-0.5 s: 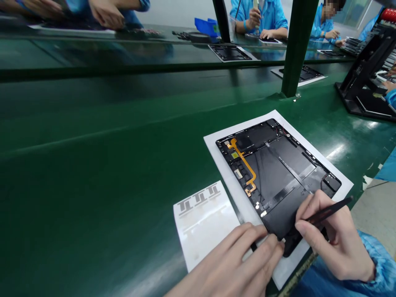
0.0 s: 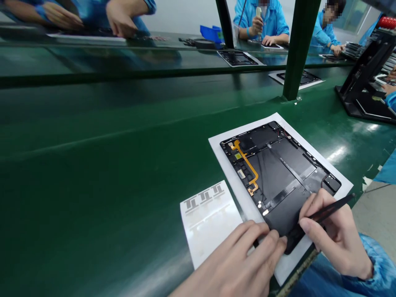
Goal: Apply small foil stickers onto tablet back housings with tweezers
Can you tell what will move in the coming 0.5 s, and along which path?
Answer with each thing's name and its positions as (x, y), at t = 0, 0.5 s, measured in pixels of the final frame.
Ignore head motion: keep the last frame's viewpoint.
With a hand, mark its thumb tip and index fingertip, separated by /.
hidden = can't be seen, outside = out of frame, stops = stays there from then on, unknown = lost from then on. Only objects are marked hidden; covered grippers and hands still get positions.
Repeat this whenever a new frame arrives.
right hand: (299, 220)/(306, 230) (300, 211)/(306, 226)

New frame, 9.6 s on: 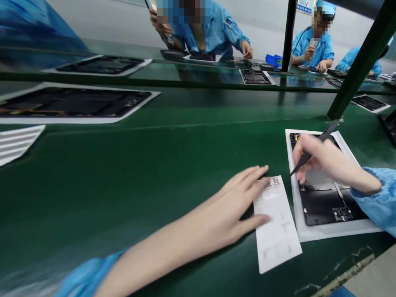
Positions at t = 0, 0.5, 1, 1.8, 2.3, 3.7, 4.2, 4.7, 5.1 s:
black tweezers: (316, 146) (272, 169) (269, 170) (359, 195) (384, 238) (382, 247) (370, 236) (374, 237) (369, 236)
small T-shaped foil sticker: hidden (258, 198) (258, 200) (317, 210) (325, 231) (320, 234) (320, 233) (323, 237) (322, 236)
left hand: (266, 209)/(270, 177) (266, 208)/(265, 191) (265, 208)/(263, 195) (294, 230)/(302, 237) (321, 250)/(322, 255) (320, 248)/(326, 243) (319, 250)/(323, 249) (296, 240)/(321, 239) (296, 236)/(318, 234)
right hand: (300, 128)/(299, 163) (254, 174)/(265, 179) (254, 178)/(263, 180) (334, 195)/(341, 204) (348, 219)/(361, 243) (343, 227)/(352, 249) (332, 225)/(343, 245) (340, 222)/(353, 248) (336, 223)/(348, 250)

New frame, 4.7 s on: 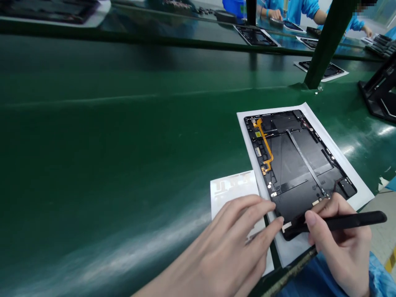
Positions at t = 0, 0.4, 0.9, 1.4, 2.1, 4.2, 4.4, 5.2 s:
black tweezers: (337, 223) (333, 221) (337, 232) (331, 214) (336, 208) hidden (318, 189) hidden
black tablet housing on white liner: (298, 165) (298, 165) (298, 165) (298, 165) (298, 165) (33, 31) hidden hidden
black tablet housing on white liner: (324, 70) (324, 70) (324, 70) (324, 70) (324, 70) (324, 70) (324, 70) (275, 67)
left hand: (249, 240)/(281, 231) (254, 232)/(280, 225) (253, 230)/(282, 225) (255, 247)/(279, 240) (260, 242)/(284, 233) (5, 12)/outside (124, 79)/(114, 65) (228, 212)/(229, 207)
right hand: (303, 211)/(314, 237) (299, 211)/(309, 239) (296, 223)/(306, 245) (301, 223)/(307, 226) (306, 210)/(311, 221) unknown

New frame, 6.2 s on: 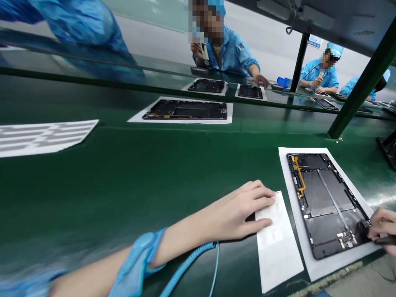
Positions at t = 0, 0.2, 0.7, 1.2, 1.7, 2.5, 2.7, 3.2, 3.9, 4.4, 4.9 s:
black tweezers: (385, 240) (380, 199) (290, 175) (290, 175) (287, 174) (367, 252) (366, 257) (366, 258) (363, 254) (357, 245) (356, 245)
small T-shaped foil sticker: hidden hidden (277, 198) (277, 198) (278, 199) (316, 239) (313, 243) (313, 243) (313, 241) stops
left hand: (271, 220)/(277, 210) (270, 222)/(277, 212) (267, 221)/(280, 212) (268, 219)/(281, 211) (269, 217)/(283, 214) (309, 245)/(314, 254) (304, 245)/(313, 254) (303, 244)/(313, 255) (305, 246)/(320, 254) stops
right hand: (376, 236)/(375, 244) (364, 180)/(352, 204) (274, 174)/(282, 183) (277, 179)/(285, 182) (269, 180)/(283, 181) (342, 230)/(348, 255) (339, 233)/(345, 258) (338, 235)/(345, 260) (335, 234)/(342, 258) (328, 231)/(334, 251) (328, 231)/(335, 251)

